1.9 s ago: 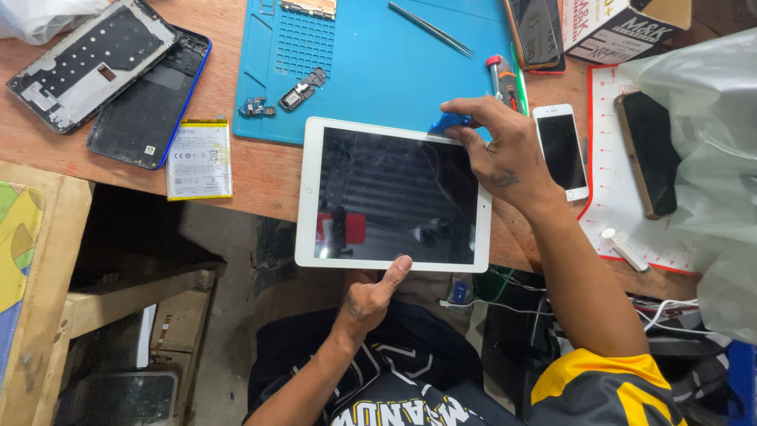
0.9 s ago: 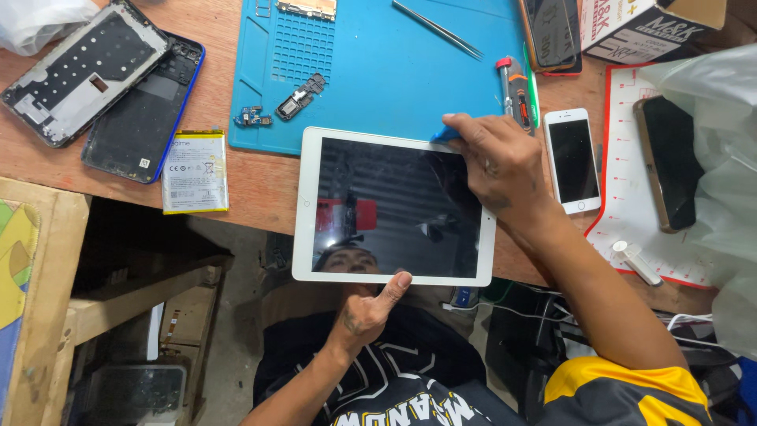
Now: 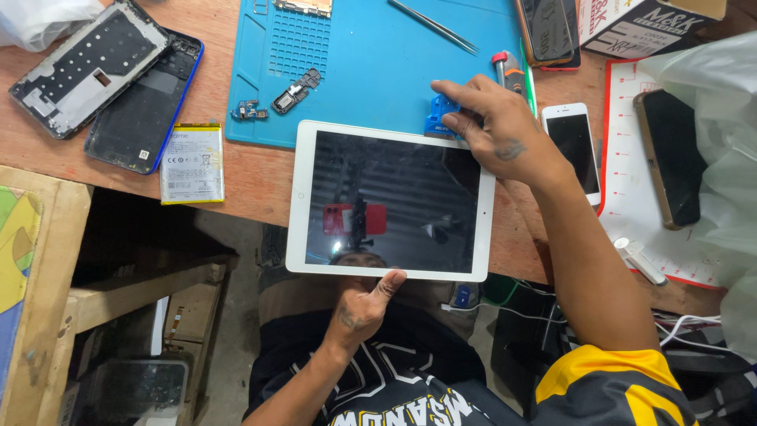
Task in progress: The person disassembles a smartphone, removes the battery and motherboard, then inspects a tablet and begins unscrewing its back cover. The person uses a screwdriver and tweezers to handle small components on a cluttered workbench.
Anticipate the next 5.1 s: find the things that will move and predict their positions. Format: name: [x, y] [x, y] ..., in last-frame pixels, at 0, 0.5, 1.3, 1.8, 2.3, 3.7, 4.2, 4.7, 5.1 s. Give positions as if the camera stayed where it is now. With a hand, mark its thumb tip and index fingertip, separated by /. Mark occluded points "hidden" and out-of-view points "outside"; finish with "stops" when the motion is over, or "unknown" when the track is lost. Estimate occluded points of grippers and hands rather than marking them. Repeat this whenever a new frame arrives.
white tablet with silver back: [392, 201] [393, 202] [393, 202] [393, 203] [394, 205] [399, 201] [447, 216] [484, 212] [423, 235]
blue plastic razor scraper: [442, 117] [443, 118] [443, 115] [447, 119] [444, 117] [450, 106] [477, 94] [491, 86] [467, 105]
left hand: [401, 274]/[393, 273] [404, 275]/[398, 283] [400, 279]/[392, 277] [390, 278]/[389, 283] [390, 276]/[394, 284] [299, 254]/[316, 246] [435, 365]/[403, 284] [502, 384]/[460, 299] [351, 317]/[364, 268]
right hand: [443, 123]/[435, 87] [443, 124]/[435, 88] [448, 121]/[441, 91] [448, 127]/[450, 94] [451, 122]/[450, 90] [438, 129]/[449, 93] [460, 114]/[463, 92] [484, 108]/[474, 93] [443, 129]/[456, 104]

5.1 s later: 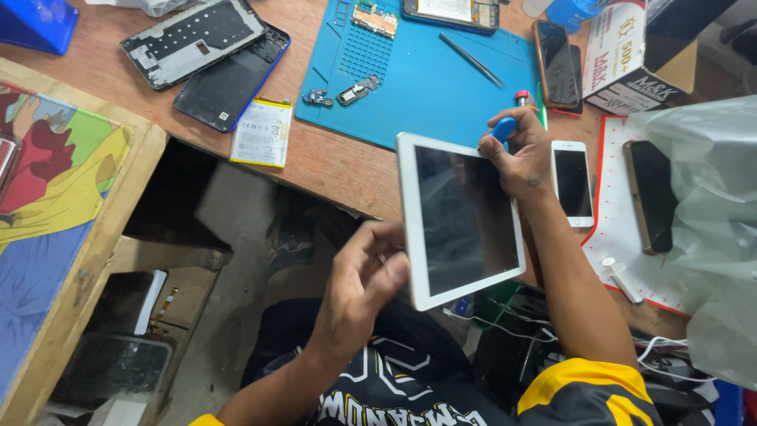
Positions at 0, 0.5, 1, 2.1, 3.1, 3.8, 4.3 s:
white tablet with silver back: [462, 220] [452, 239] [452, 247] [533, 283] [448, 180] [468, 196] [461, 190]
blue plastic razor scraper: [503, 130] [494, 119] [481, 123] stops
white charging cable: [479, 319] [479, 319] [479, 319] [479, 319] [487, 325] [538, 302] [529, 294]
left hand: [409, 260]/[415, 232] [381, 231]/[393, 226] [415, 219]/[422, 213] [390, 231]/[442, 238] [433, 245]/[419, 201] [430, 246]/[425, 215] [438, 254]/[431, 221]
right hand: [486, 141]/[496, 125] [484, 117]/[494, 102] [472, 314]/[492, 247] [583, 305]/[561, 277] [477, 328]/[480, 323] [530, 306]/[548, 302] [516, 298]/[533, 300]

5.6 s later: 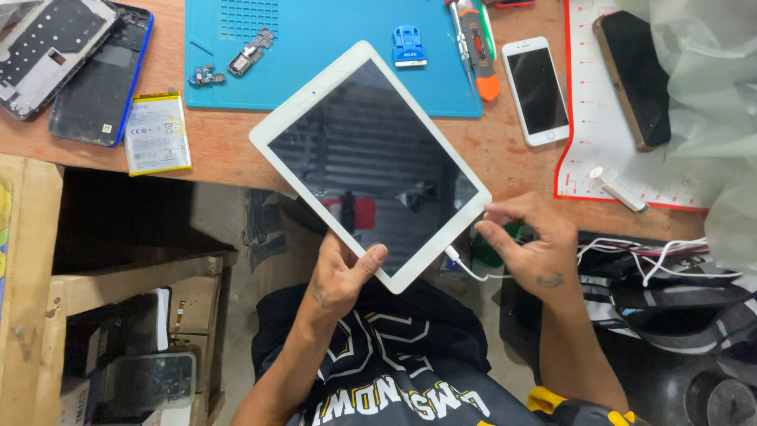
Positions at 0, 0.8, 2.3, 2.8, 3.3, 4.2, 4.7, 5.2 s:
white tablet with silver back: [370, 166] [367, 148] [360, 157] [352, 177] [352, 167] [346, 149] [313, 137] [312, 142]
white charging cable: [471, 272] [478, 222] [480, 202] [480, 215] [477, 209] [450, 200] [499, 204] [492, 202]
left hand: [381, 248]/[368, 228] [399, 241]/[394, 259] [408, 244]/[410, 261] [398, 261]/[395, 267] [393, 247]/[390, 242] [376, 199]/[367, 185] [368, 201]/[359, 188] [364, 200]/[355, 188]
right hand: [477, 224]/[488, 205] [468, 147]/[470, 134] [455, 113]/[457, 100] [460, 107]/[463, 92] [468, 107]/[469, 95] [489, 141]/[492, 123] [503, 197]/[511, 189] [494, 198]/[499, 195]

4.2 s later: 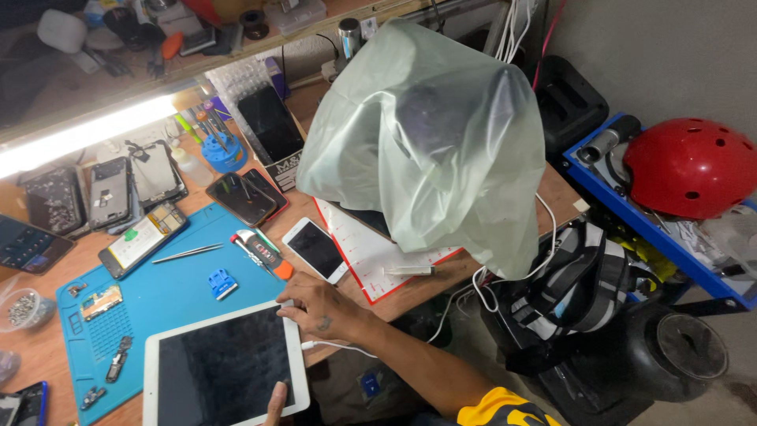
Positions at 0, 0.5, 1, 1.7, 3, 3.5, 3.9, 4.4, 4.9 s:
white charging cable: [331, 344] [316, 344] [317, 344] [312, 345] stops
left hand: [298, 375]/[288, 368] [296, 380]/[287, 374] [294, 381]/[285, 375] [289, 380]/[282, 373] [283, 374]/[285, 383] [281, 380]/[281, 381] [282, 380]/[280, 381] [286, 384]/[281, 378] [284, 381]/[276, 371]
right hand: [280, 315]/[280, 301] [312, 340]/[317, 330] [313, 342]/[317, 337] [310, 346]/[315, 340] [307, 356]/[312, 347] [306, 358]/[307, 349] [307, 356]/[309, 348] [313, 348]/[313, 348] [302, 362]/[304, 348]

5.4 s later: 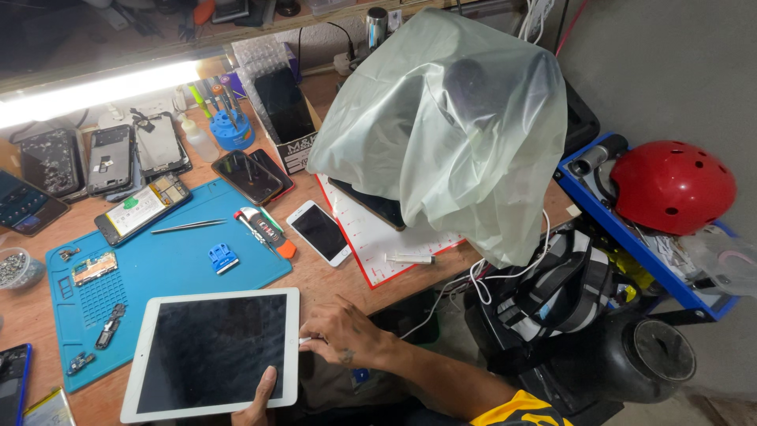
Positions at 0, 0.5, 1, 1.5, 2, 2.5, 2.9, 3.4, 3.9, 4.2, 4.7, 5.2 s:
white tablet with silver back: [213, 354] [223, 356] [219, 357] [198, 376] [199, 374] [194, 369] [185, 367] [185, 364] [189, 358] [189, 358] [187, 360] [194, 356]
blue plastic razor scraper: [224, 258] [224, 258] [224, 258] [224, 258] [224, 258] [213, 254] [199, 259] [188, 246] [174, 273] stops
white charging cable: [307, 341] [309, 351] [322, 353] [334, 355] [345, 357] stops
left hand: [274, 373]/[268, 365] [276, 382]/[281, 377] [247, 390]/[259, 400] [184, 421]/[202, 417] [168, 416]/[197, 418] outside/[198, 420] outside/[193, 415] [164, 425]/[192, 424] [170, 421]/[195, 420] [170, 421]/[196, 420] [170, 422]/[193, 421] [178, 418]/outside
right hand: [300, 351]/[304, 340] [305, 358]/[304, 346] [357, 372]/[360, 362] [318, 372]/[315, 359] [201, 267]/[183, 248] [217, 271]/[204, 242] [208, 269]/[186, 239] [182, 258]/[182, 236] [176, 275]/[165, 262] stops

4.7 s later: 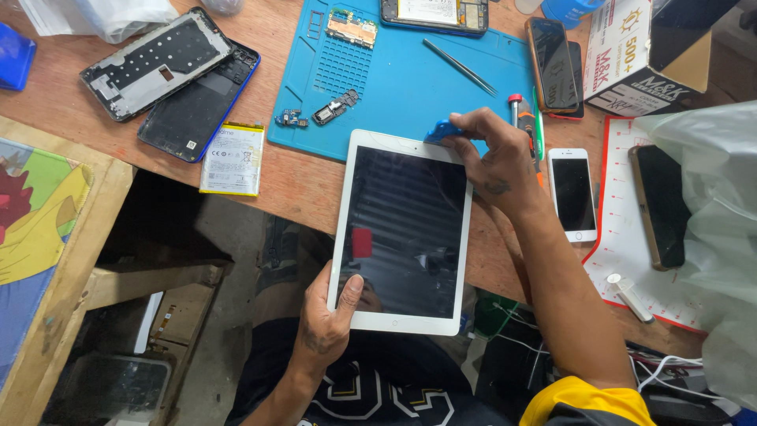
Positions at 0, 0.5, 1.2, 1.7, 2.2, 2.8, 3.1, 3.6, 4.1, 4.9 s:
white tablet with silver back: [402, 231] [403, 230] [404, 230] [402, 231] [400, 233] [376, 227] [493, 279] [498, 278] [493, 281] [331, 246]
blue plastic razor scraper: [445, 131] [444, 131] [439, 124] [438, 125] [441, 119] [462, 135] stops
left hand: [359, 275]/[365, 285] [361, 275]/[360, 290] [361, 275]/[361, 289] [359, 276]/[362, 288] [352, 277]/[367, 262] [342, 309]/[344, 306] [476, 407]/[477, 325] [510, 387]/[532, 331] [472, 387]/[477, 355] [269, 293]/[277, 263]
right hand: [448, 139]/[456, 123] [448, 138]/[456, 121] [440, 134]/[444, 107] [442, 133]/[443, 107] [446, 126]/[448, 99] [465, 155]/[461, 128] [505, 218]/[441, 179] [506, 219]/[425, 192] [499, 218]/[439, 184] [448, 304]/[432, 296]

